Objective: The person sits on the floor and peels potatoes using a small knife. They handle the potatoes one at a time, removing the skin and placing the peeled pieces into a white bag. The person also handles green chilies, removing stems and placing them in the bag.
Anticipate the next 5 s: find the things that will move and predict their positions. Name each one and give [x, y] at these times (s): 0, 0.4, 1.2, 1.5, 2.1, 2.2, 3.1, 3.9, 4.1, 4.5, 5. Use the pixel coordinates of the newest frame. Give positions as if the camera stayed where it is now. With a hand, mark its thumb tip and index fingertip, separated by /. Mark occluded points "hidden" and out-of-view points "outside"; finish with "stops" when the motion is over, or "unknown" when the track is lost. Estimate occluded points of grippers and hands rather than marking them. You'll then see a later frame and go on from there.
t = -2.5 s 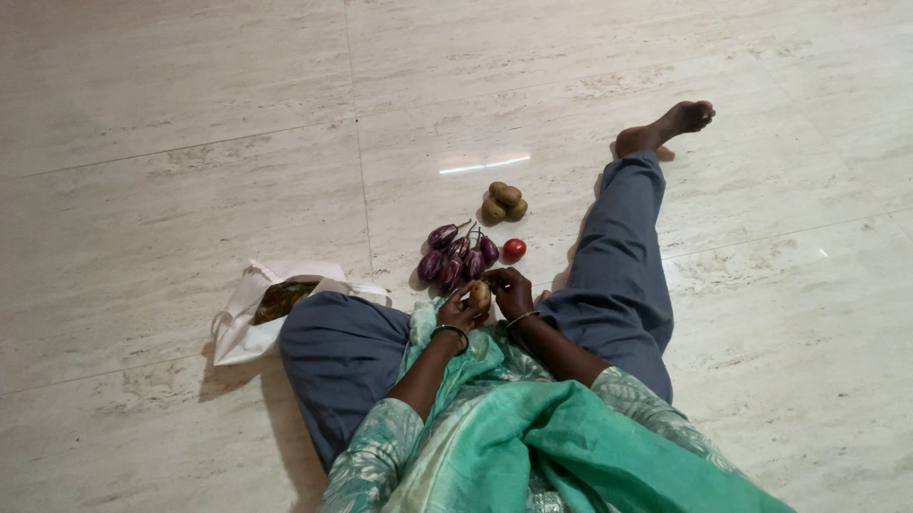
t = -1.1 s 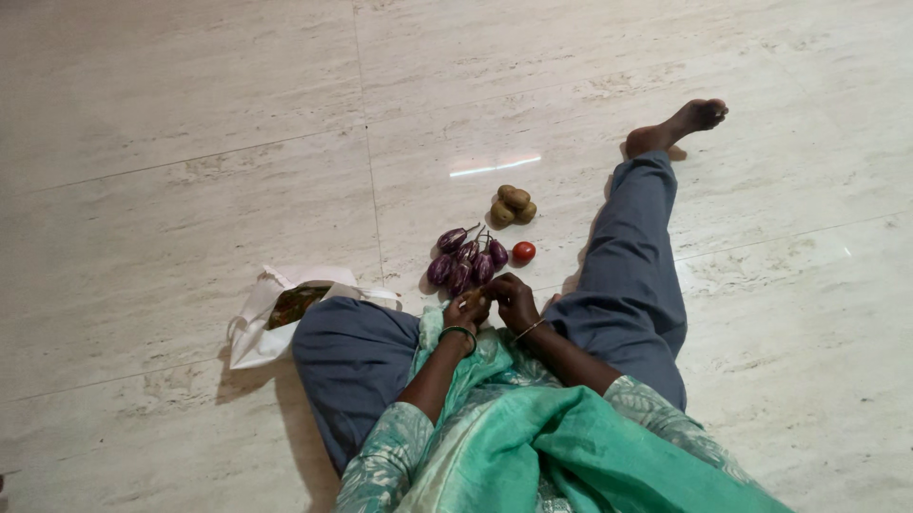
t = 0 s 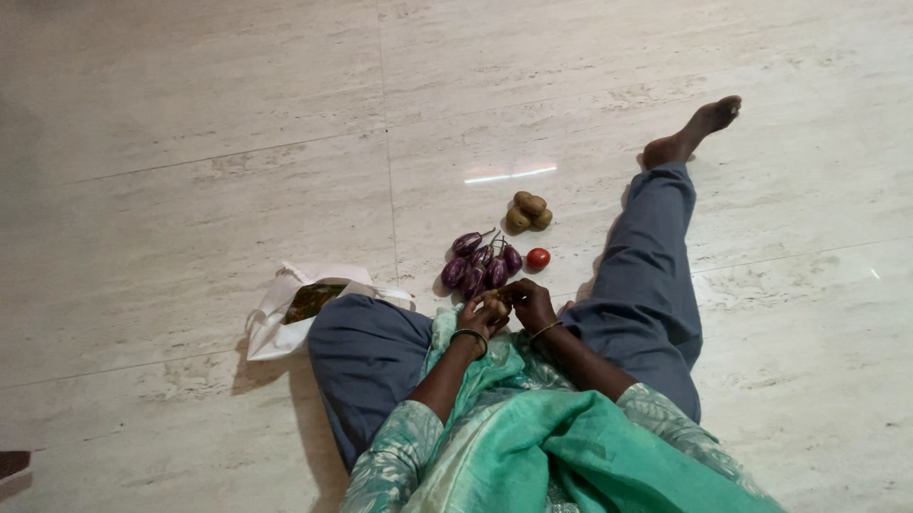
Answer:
left hand: [495, 298]/[491, 288] [505, 305]/[497, 284] [510, 319]/[500, 292] [505, 307]/[500, 284] [495, 295]/[491, 280] [492, 293]/[486, 280] [498, 297]/[492, 278] [492, 296]/[479, 279] [501, 302]/[489, 279] stops

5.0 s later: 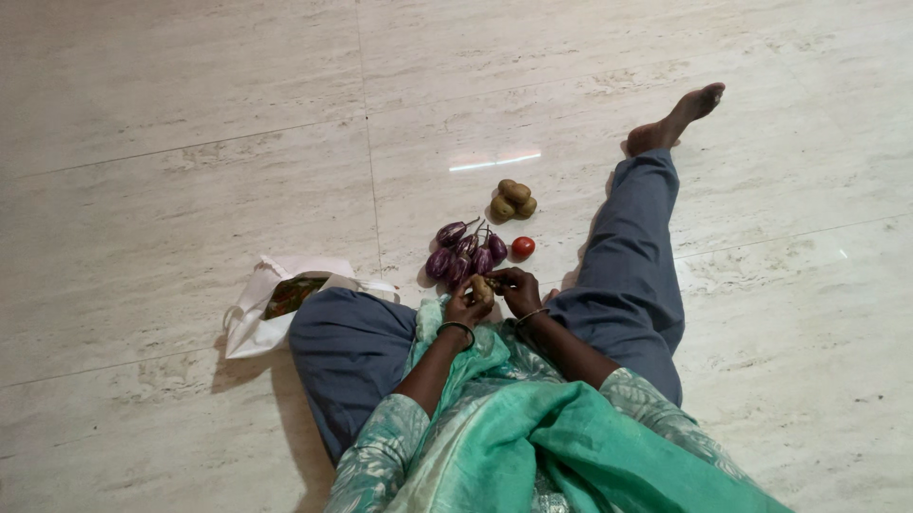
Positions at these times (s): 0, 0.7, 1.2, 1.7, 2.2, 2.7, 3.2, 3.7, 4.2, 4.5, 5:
left hand: [491, 297]/[476, 274] [485, 290]/[471, 269] [481, 289]/[464, 270] [473, 286]/[465, 268] [485, 289]/[469, 268] [486, 289]/[472, 270] [472, 282]/[462, 268] [479, 287]/[470, 272] stops

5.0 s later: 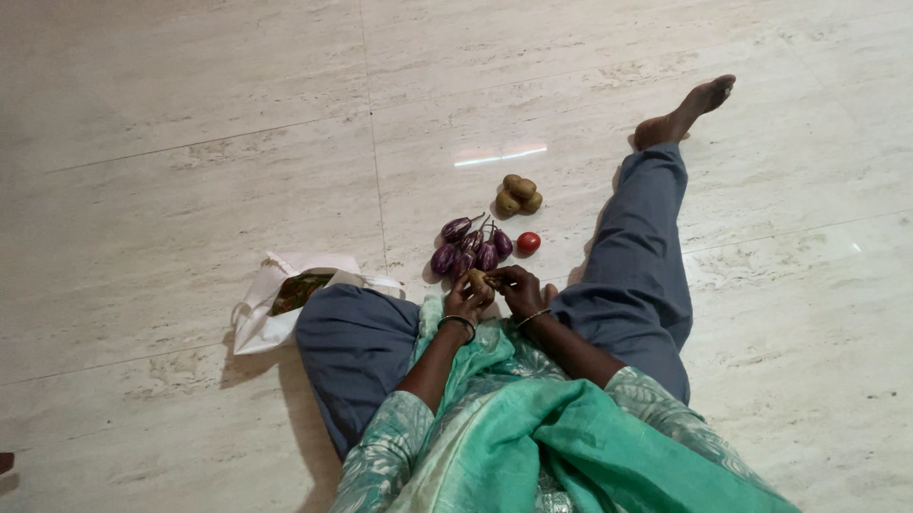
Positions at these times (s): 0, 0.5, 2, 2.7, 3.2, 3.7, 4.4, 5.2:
brown potato: [479, 282] [486, 282] [559, 174] [540, 145] [530, 159] stops
white bag: [290, 299] [290, 299] [290, 299] [290, 299] [290, 299] [301, 275] [299, 231] [292, 247]
left hand: [487, 288]/[475, 268] [493, 286]/[481, 265] [432, 251]/[432, 239] [363, 267]/[361, 261] [347, 263]/[343, 258] [253, 294]/[247, 276] [258, 242]/[252, 205] [327, 230]/[314, 227]
right hand: [496, 283]/[491, 274] [501, 279]/[495, 269] [553, 187]/[565, 165] [538, 151]/[543, 138] [552, 147]/[546, 143] [580, 182]/[571, 173] [592, 192]/[583, 181] [595, 210]/[589, 196]

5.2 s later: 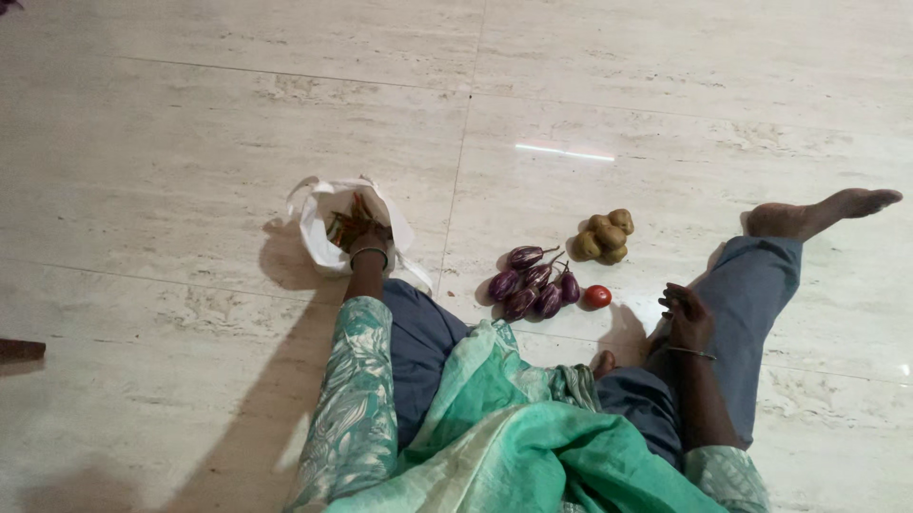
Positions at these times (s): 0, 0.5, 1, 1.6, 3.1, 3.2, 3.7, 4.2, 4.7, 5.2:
white bag: [352, 228] [338, 265] [339, 264] [352, 258] stops
green chili: hidden hidden hidden [399, 238] [530, 310] stops
left hand: [391, 225]/[379, 217] [371, 256]/[365, 252] [364, 243]/[360, 242] [404, 253]/[400, 244] [536, 334]/[538, 313] [534, 332]/[536, 309] [531, 330]/[532, 306] [526, 329]/[531, 304] [529, 329]/[534, 307] [535, 332]/[539, 314]
right hand: [671, 294]/[668, 278] [661, 293]/[656, 277] [656, 291]/[652, 275] [632, 279]/[635, 265] [550, 318]/[540, 309] [552, 318]/[540, 308] [539, 324]/[527, 314] [540, 324]/[528, 316] [542, 326]/[526, 316] [545, 321]/[533, 311]

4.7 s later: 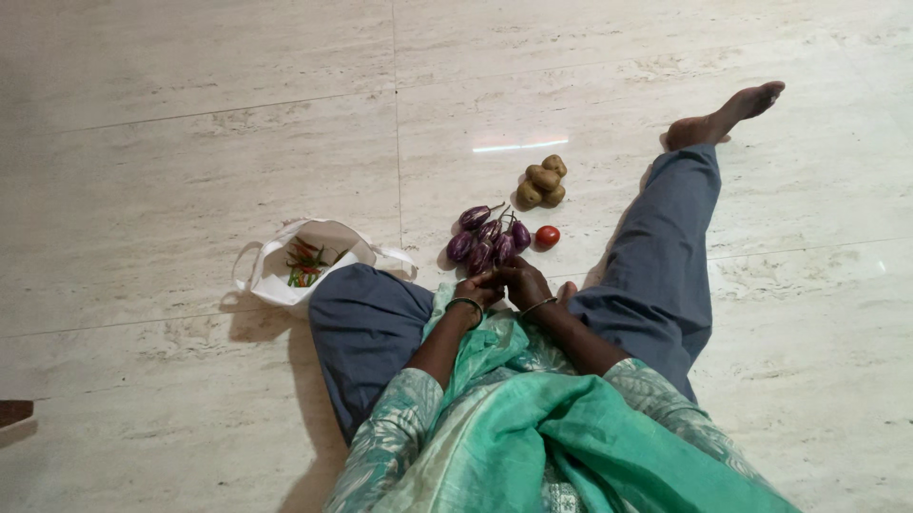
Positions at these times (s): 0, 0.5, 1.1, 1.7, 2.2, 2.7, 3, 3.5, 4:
green chili: [494, 275] [496, 275] [497, 281] [509, 284] [520, 286] [499, 286] [495, 277] [502, 283] [498, 277]
left hand: [500, 289]/[500, 267] [506, 290]/[506, 272] [505, 291]/[501, 272] [482, 313]/[478, 312] [521, 303]/[519, 297] [513, 298]/[510, 286] [506, 290]/[502, 277] stops
right hand: [509, 282]/[491, 276] [511, 276]/[497, 270] [504, 289]/[493, 284] [491, 322]/[484, 318] [545, 205]/[546, 189] [505, 286]/[503, 276] stops

